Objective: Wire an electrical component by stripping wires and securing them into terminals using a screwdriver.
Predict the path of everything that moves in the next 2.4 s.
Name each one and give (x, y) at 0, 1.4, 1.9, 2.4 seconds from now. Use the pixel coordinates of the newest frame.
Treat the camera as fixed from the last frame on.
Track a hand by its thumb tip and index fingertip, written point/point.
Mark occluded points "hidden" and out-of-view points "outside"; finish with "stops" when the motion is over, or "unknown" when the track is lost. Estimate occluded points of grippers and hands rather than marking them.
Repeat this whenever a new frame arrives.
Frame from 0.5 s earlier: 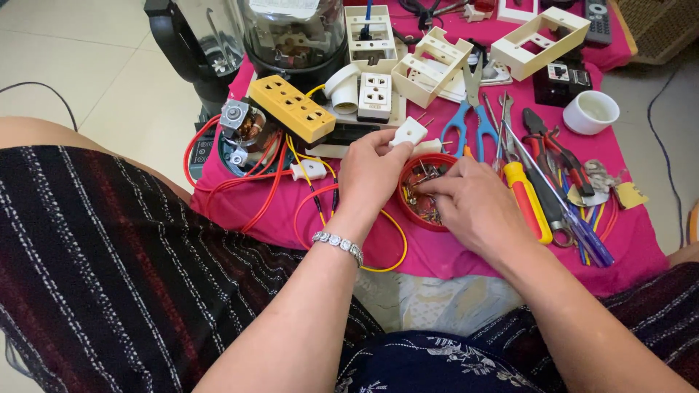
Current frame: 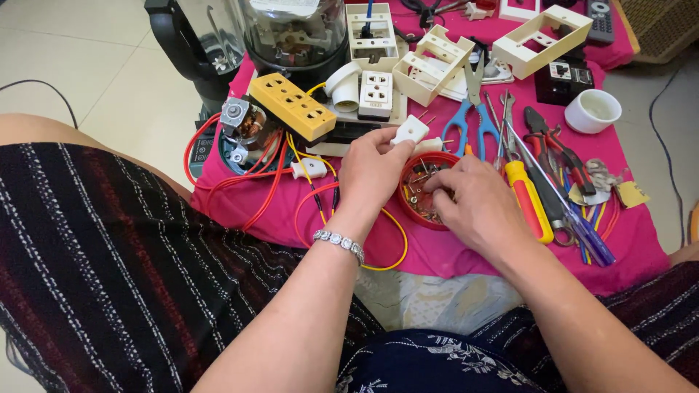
white two-pin plug: (411, 131) (413, 133) (440, 155) (443, 156)
left hand: (413, 148)/(399, 137) (415, 149)/(400, 139) (440, 170)/(435, 153) (444, 173)/(437, 153)
right hand: (439, 195)/(428, 193) (418, 189)/(425, 185) (453, 153)/(456, 155) (457, 161)/(459, 158)

